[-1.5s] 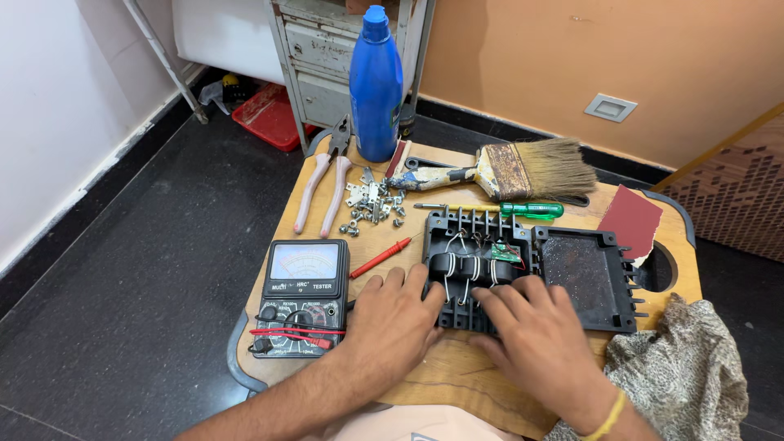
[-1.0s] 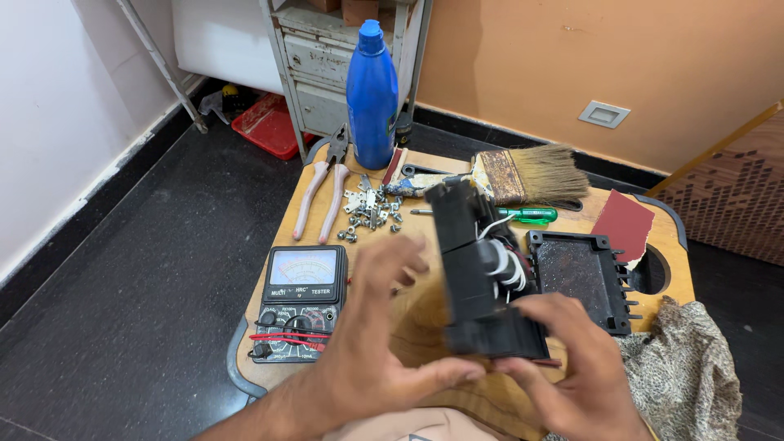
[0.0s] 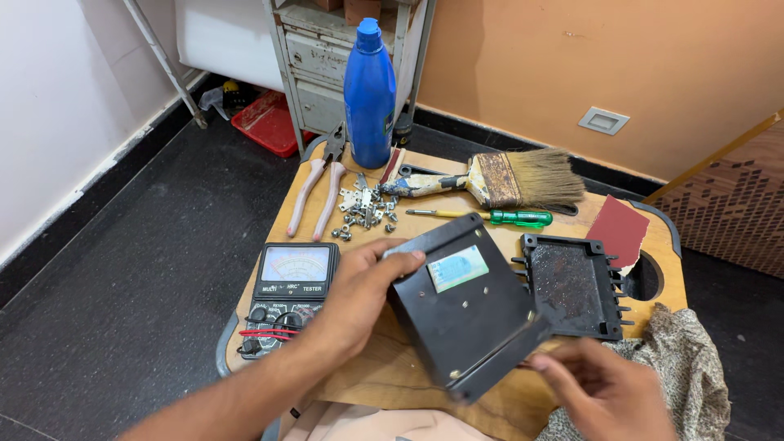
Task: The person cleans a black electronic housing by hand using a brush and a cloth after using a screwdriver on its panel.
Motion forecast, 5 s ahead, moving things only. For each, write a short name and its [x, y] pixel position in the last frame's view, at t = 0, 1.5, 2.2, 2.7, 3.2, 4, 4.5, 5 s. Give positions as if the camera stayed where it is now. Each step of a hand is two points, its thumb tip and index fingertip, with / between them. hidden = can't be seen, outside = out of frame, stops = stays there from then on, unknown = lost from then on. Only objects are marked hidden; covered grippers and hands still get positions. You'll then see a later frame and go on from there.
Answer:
black electronic housing with label: [466, 304] [464, 281] [468, 287] [468, 287] [462, 284] [464, 286] [464, 285] [468, 290]
green-handled screwdriver: [490, 217] [490, 217] [506, 219] [622, 175] [475, 195] [423, 198] stops
left hand: [418, 254]/[428, 250] [435, 230]/[444, 213] [439, 239]/[444, 214] [452, 391]/[429, 280] [455, 356]/[406, 268] [445, 352]/[421, 270] [441, 349]/[423, 273] [446, 353]/[424, 276]
right hand: [535, 368]/[543, 355] [535, 269]/[538, 250] [529, 232]/[529, 213] [684, 133]/[674, 141] [558, 112]/[522, 141] [482, 76]/[448, 137] [465, 83]/[449, 128] [429, 100]/[449, 144]

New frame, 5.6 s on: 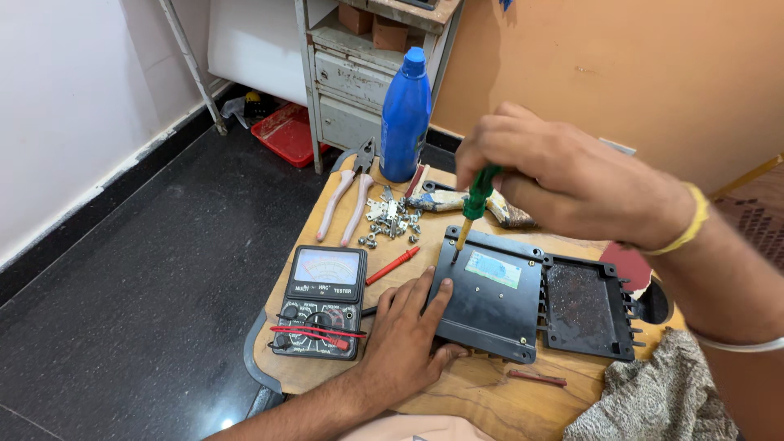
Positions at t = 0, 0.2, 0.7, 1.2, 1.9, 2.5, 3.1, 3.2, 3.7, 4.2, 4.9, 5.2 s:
green-handled screwdriver: [470, 214] [475, 207] [477, 204] [476, 205] [479, 201] [466, 209] [469, 213] [474, 208] [477, 207] [478, 210] [485, 206] [478, 208]
left hand: [458, 355]/[444, 281] [461, 357]/[445, 281] [460, 354]/[444, 280] [461, 355]/[443, 277] [459, 356]/[442, 278] [459, 354]/[441, 277] [470, 307]/[439, 254] [467, 287]/[445, 246] [463, 276]/[449, 247] [461, 274]/[453, 249] [464, 279]/[449, 248] [466, 286]/[448, 253]
right hand: [502, 186]/[476, 180] [466, 164]/[468, 147] [486, 170]/[485, 156] [476, 161]/[496, 138] [488, 176]/[484, 145] [487, 181]/[472, 152] [494, 192]/[477, 165] [510, 186]/[478, 165] [496, 182]/[477, 157] [507, 182]/[482, 144] [491, 174]/[497, 140] [495, 182]/[485, 157]

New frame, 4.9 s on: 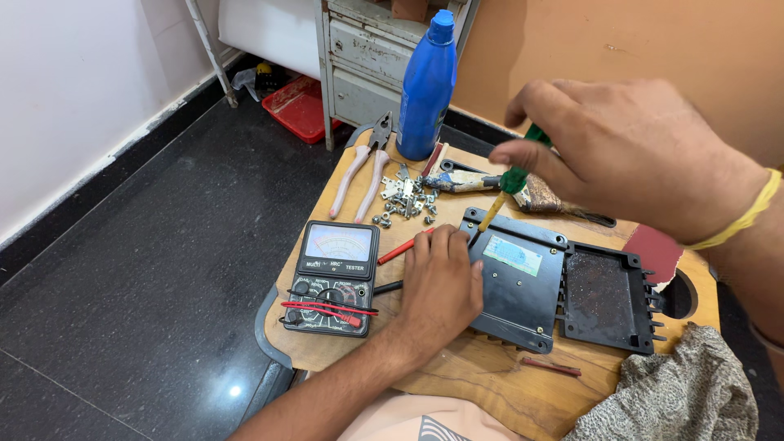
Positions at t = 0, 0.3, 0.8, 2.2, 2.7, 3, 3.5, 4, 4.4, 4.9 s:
green-handled screwdriver: [506, 191] [500, 192] [495, 202] [650, 173] [669, 181] [642, 201] [594, 236] [591, 236] [556, 223] [557, 232]
left hand: [478, 267]/[464, 235] [479, 274]/[462, 240] [480, 274]/[463, 240] [463, 262]/[467, 244] [474, 232]/[463, 213] [463, 222]/[462, 202] [486, 346]/[462, 262] [494, 346]/[452, 246] [487, 340]/[458, 247] [487, 344]/[467, 258]
right hand: [515, 157]/[523, 121] [521, 164]/[511, 138] [511, 176]/[510, 147] [770, 135]/[782, 130] outside unknown

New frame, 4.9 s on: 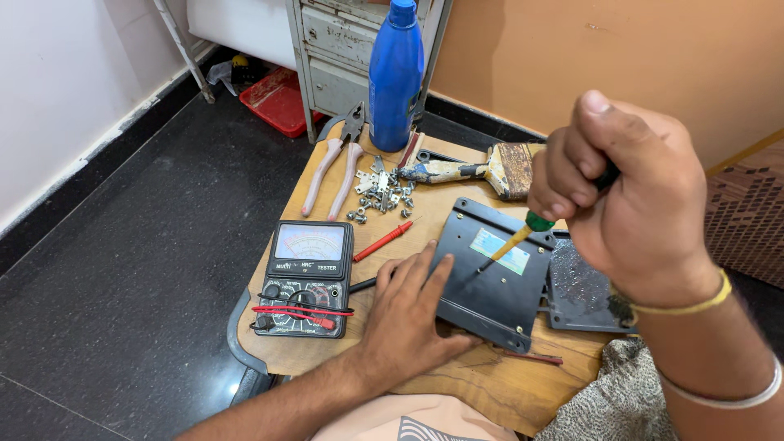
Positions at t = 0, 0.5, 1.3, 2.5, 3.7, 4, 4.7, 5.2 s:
black electronic housing with label: [491, 274] [502, 297] [510, 283] [458, 136] [477, 225] [479, 243] [479, 253] [478, 252]
green-handled screwdriver: [529, 228] [609, 276] hidden [569, 225] [705, 243] [688, 261] [593, 241] [587, 231]
left hand: [471, 344]/[447, 256] [472, 371]/[461, 287] [483, 341]/[459, 270] [372, 173]/[395, 163] [459, 267]/[428, 225] [472, 303]/[448, 255] [464, 321]/[451, 268] [470, 324]/[476, 272]
right hand: [608, 102]/[606, 176] [751, 223]/[734, 268] [548, 259]/[566, 248] [489, 246]/[480, 239] [657, 249]/[649, 229] [632, 258]/[632, 240] [755, 179]/[690, 186] [729, 133]/[671, 170]

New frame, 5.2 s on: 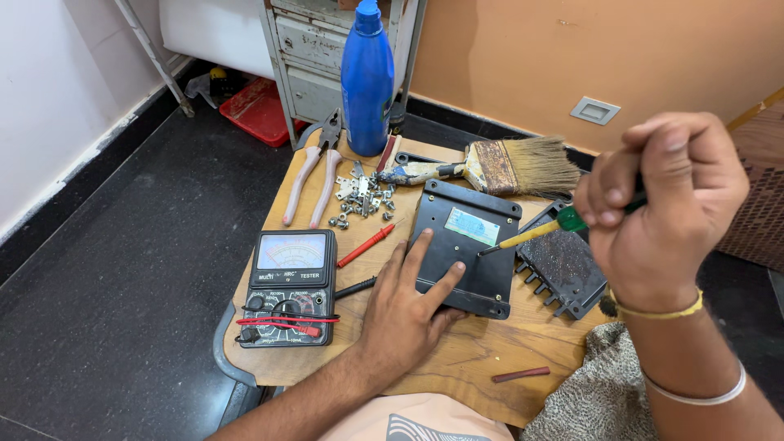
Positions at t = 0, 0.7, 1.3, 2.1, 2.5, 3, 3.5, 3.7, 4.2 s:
green-handled screwdriver: [559, 224] [543, 220] [540, 208] [546, 211] [537, 212] [540, 210] [545, 222] [551, 213] [538, 219]
right hand: [682, 123]/[634, 161] [668, 116]/[617, 165] [577, 158]/[608, 139] [589, 193]/[585, 169] [570, 177]/[556, 133] [570, 186]/[569, 146] [589, 218]/[594, 172] [564, 160]/[601, 116] [589, 226]/[581, 207]

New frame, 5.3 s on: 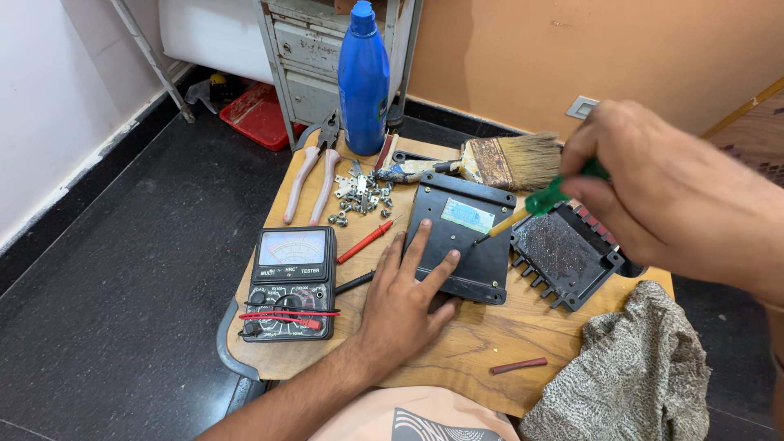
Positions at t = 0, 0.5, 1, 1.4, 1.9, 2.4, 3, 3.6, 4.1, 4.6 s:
green-handled screwdriver: [529, 209] [530, 205] [527, 213] [530, 209] [532, 201] [678, 167] [681, 194] [496, 198] [503, 202] [479, 209]
left hand: [455, 305]/[456, 254] [470, 260]/[466, 233] [469, 254]/[469, 241] [472, 253]/[469, 236] [464, 255]/[463, 230] [565, 272]/[578, 260] [536, 263]/[540, 243] [471, 307]/[421, 237] [470, 310]/[432, 243] [471, 310]/[436, 247]
right hand: [576, 177]/[593, 150] [567, 186]/[577, 135] [567, 216]/[584, 162] [555, 193]/[586, 149] [590, 198]/[568, 158] [751, 163]/[773, 111] [744, 160]/outside [542, 169]/[564, 119] [553, 173]/[576, 121] [498, 162]/[543, 115]

